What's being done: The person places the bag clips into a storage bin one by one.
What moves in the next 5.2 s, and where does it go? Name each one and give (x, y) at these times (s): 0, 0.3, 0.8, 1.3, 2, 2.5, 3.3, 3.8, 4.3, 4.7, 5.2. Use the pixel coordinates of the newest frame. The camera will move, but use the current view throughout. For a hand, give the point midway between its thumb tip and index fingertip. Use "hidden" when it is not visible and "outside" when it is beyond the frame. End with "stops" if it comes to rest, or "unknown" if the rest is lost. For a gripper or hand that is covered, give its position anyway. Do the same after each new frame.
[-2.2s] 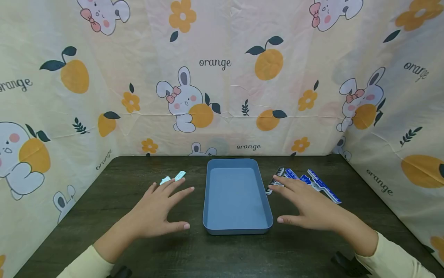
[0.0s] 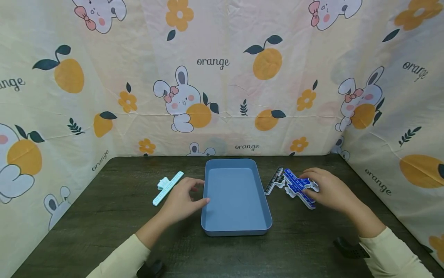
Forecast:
blue piano-key bag clip: (319, 183) (319, 183) (319, 183) (319, 183) (320, 184) (319, 184) (323, 187) (323, 185) (319, 180) (312, 179) (298, 177)
right hand: (302, 186) (307, 185) (314, 184) (321, 186) (322, 186) (317, 185) (322, 189) (320, 184) (317, 179) (311, 178) (299, 178)

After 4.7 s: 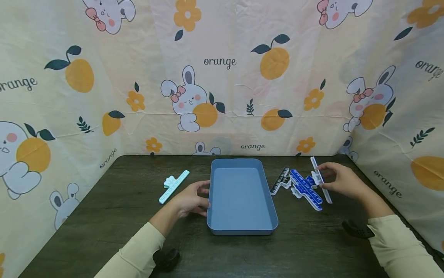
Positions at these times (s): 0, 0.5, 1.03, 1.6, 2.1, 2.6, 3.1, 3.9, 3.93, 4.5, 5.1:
blue piano-key bag clip: (320, 179) (306, 176) (295, 176) (281, 172) (264, 172) (257, 175) (248, 180) (244, 185) stops
right hand: (318, 179) (305, 178) (295, 178) (280, 175) (264, 175) (254, 176) (243, 180) (241, 184) stops

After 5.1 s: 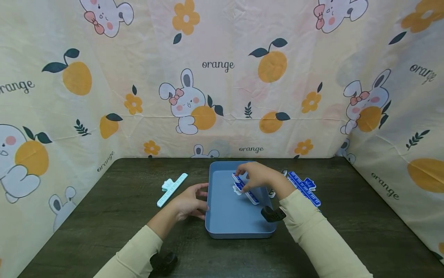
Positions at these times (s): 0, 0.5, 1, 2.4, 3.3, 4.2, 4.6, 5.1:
right hand: (238, 185) (244, 185) (246, 184) (287, 179) (304, 182) (304, 187) stops

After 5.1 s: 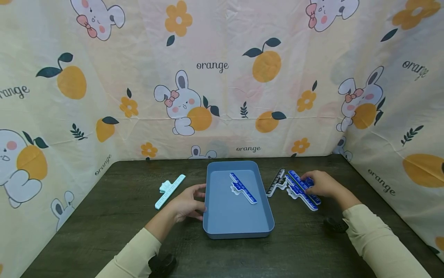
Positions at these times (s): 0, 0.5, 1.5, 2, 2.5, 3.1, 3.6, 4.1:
blue piano-key bag clip: (305, 187) (307, 188) (309, 187) (302, 186) (292, 186) (281, 187) (270, 189) (257, 190)
right hand: (303, 188) (305, 190) (306, 188) (300, 189) (292, 190) (282, 192) (273, 194) (261, 197)

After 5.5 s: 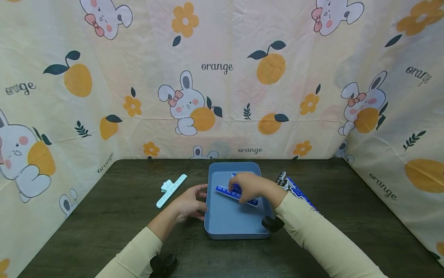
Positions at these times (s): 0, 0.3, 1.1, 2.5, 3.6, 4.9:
blue piano-key bag clip: (236, 195) (235, 198) (235, 205) stops
right hand: (234, 198) (233, 200) (229, 198) (243, 196) (261, 191) (285, 187)

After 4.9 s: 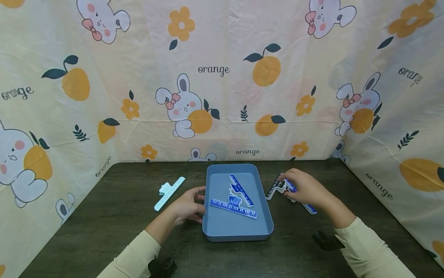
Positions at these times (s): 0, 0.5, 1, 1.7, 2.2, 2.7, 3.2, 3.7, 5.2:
blue piano-key bag clip: (297, 194) (297, 194) (298, 195) (297, 195) (298, 196) (300, 195) (301, 193) (295, 189) (269, 186)
right hand: (282, 187) (288, 189) (289, 194) (289, 197) (290, 198) (292, 196) (292, 193) (287, 191) (264, 189)

